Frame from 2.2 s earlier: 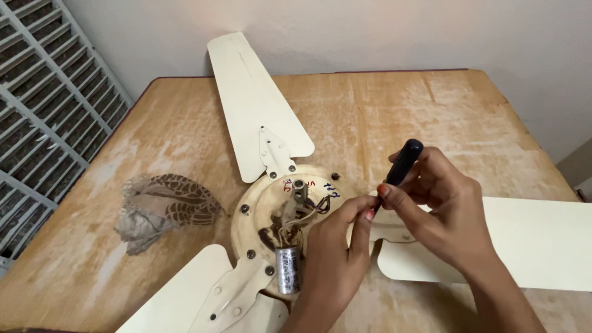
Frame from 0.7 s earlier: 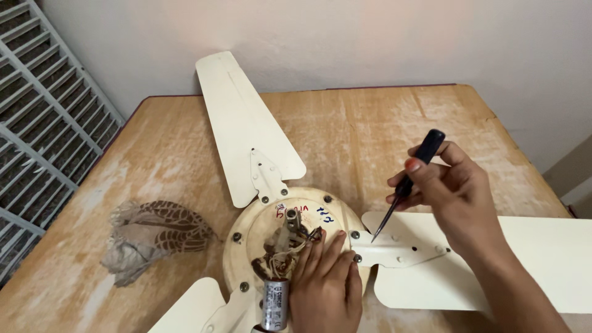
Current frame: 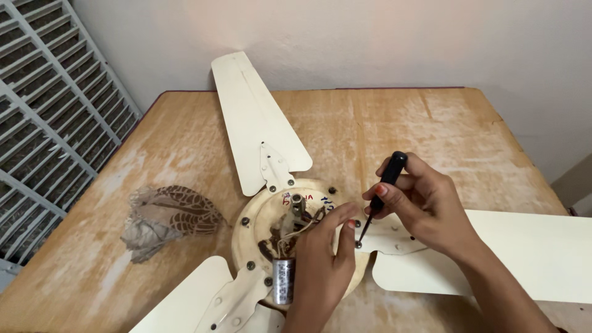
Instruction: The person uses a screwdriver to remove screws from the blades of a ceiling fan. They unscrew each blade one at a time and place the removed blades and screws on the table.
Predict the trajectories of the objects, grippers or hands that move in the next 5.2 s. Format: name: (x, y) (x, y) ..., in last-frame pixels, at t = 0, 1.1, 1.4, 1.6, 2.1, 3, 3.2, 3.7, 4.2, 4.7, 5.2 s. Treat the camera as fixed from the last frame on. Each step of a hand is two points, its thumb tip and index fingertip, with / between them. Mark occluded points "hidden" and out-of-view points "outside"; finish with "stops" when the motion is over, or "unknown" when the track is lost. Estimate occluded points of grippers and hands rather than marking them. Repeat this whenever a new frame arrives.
black-handled screwdriver: (382, 191) (374, 194) (375, 197) (372, 193) (372, 194) (366, 191) (366, 192) (361, 193) (368, 191) (372, 190) (366, 191)
left hand: (350, 221)/(354, 204) (358, 227)/(366, 221) (359, 226)/(364, 218) (360, 225)/(365, 213) (359, 227)/(361, 219) stops
right hand: (382, 188)/(380, 175) (375, 198)/(377, 150) (371, 189)/(372, 162) (379, 186)/(389, 150) (372, 189)/(388, 155) (367, 191)/(378, 152) (369, 193)/(380, 152) (365, 194)/(379, 148) (360, 194)/(367, 158) (359, 194)/(369, 160) (357, 198)/(370, 164)

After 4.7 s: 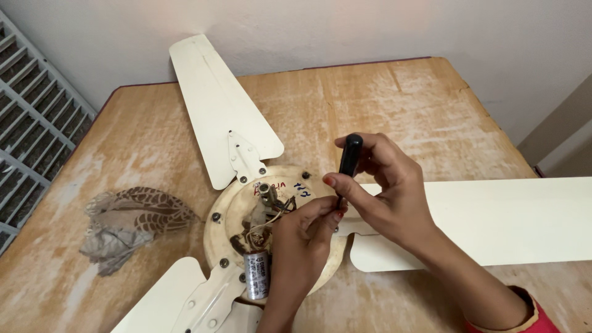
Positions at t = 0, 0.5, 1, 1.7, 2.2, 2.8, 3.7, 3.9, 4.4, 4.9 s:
black-handled screwdriver: (346, 174) (340, 176) (339, 173) (338, 175) (336, 175) (340, 175) (336, 176) (332, 172) (334, 180) (338, 179)
right hand: (332, 179)/(339, 143) (330, 184)/(340, 147) (334, 181)/(341, 143) (329, 183)/(331, 152) (328, 185)/(331, 156) (333, 181)/(328, 150) (324, 190)/(337, 138) (330, 184)/(340, 138) (339, 184)/(337, 144) (335, 182)/(334, 136)

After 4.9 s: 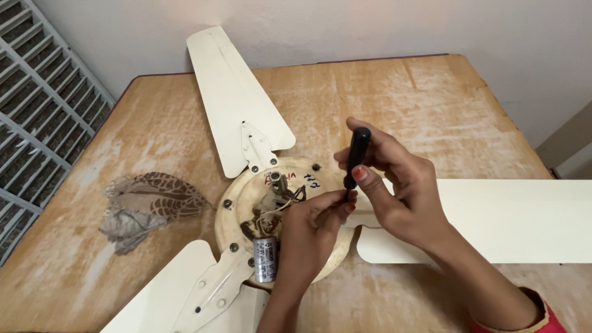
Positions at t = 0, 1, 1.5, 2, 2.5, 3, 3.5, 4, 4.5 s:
left hand: (346, 206)/(351, 192) (351, 199)/(355, 190) (353, 194)/(361, 186) (348, 190)/(357, 187) (346, 194)/(354, 189) (349, 198)/(353, 191) stops
right hand: (351, 171)/(352, 123) (348, 162)/(343, 127) (349, 149)/(337, 131) (350, 155)/(348, 137) (333, 157)/(346, 129) (346, 158)/(331, 120) (349, 163)/(347, 133) (368, 163)/(341, 140) (355, 168)/(346, 133)

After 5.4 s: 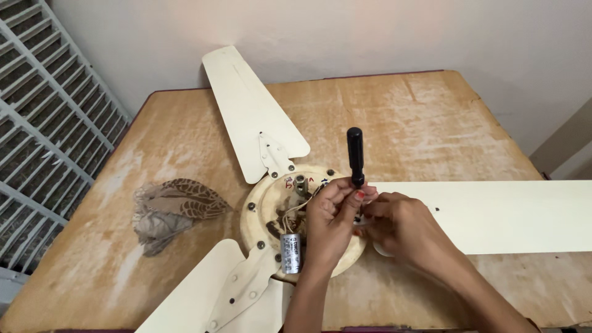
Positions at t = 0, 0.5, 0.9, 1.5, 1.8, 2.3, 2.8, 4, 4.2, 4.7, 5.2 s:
black-handled screwdriver: (357, 171) (335, 170) (334, 176) (340, 183) (344, 180) (344, 179) (348, 179) (350, 169) (354, 158) stops
small dark screw: (357, 220) (355, 225) (412, 160) (409, 169) (406, 171) (407, 167) (412, 169) hidden hidden hidden hidden
left hand: (360, 190)/(363, 186) (353, 188)/(358, 184) (358, 187)/(360, 184) (364, 185)/(366, 181) (370, 183)/(370, 181) (369, 181)/(370, 181) (371, 181)/(372, 180) (349, 183)/(347, 178) (347, 183)/(349, 169) stops
right hand: (368, 230)/(369, 219) (367, 227)/(361, 215) (423, 163)/(419, 158) (413, 168)/(415, 166) (409, 171)/(413, 168) (413, 169)/(416, 165) (425, 148)/(424, 147) (349, 172)/(349, 158) (354, 161)/(353, 149) (355, 154)/(357, 141) (354, 157)/(357, 143)

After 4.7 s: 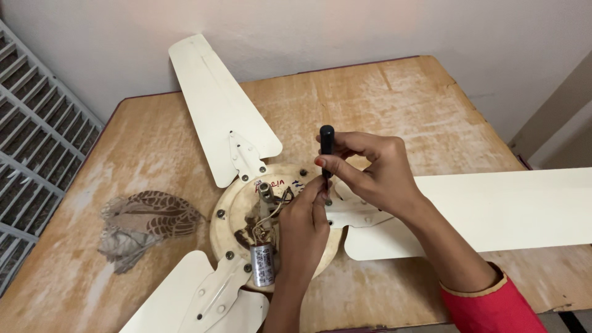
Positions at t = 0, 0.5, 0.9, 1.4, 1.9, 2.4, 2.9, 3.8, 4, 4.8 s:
left hand: (317, 195)/(324, 177) (319, 194)/(324, 174) (323, 193)/(322, 160) (325, 192)/(331, 171) (325, 190)/(335, 174) (325, 188)/(334, 176) (320, 188)/(331, 184) (323, 187)/(335, 182) (324, 187)/(335, 180) (327, 191)/(329, 173)
right hand: (322, 162)/(324, 147) (322, 164)/(325, 148) (327, 158)/(329, 146) (328, 165)/(327, 158) (325, 162)/(325, 161) (326, 164)/(317, 168) (307, 154)/(313, 137) (325, 151)/(309, 139) (327, 155)/(308, 152) (320, 149)/(310, 123)

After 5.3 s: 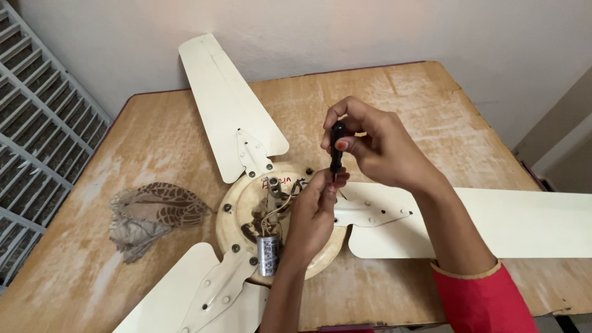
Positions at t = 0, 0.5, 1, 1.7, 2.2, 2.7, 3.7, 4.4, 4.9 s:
left hand: (333, 183)/(344, 174) (330, 182)/(340, 178) (336, 183)/(338, 166) (333, 165)/(339, 155) (331, 166)/(342, 156) (337, 168)/(341, 155) (333, 167)/(342, 158) (332, 172)/(342, 169) (334, 173)/(344, 171)
right hand: (341, 142)/(328, 130) (330, 141)/(321, 126) (341, 137)/(322, 126) (325, 133)/(321, 114) (333, 129)/(317, 129) (331, 136)/(319, 117) (322, 136)/(321, 109) (335, 129)/(323, 108) (330, 132)/(326, 97)

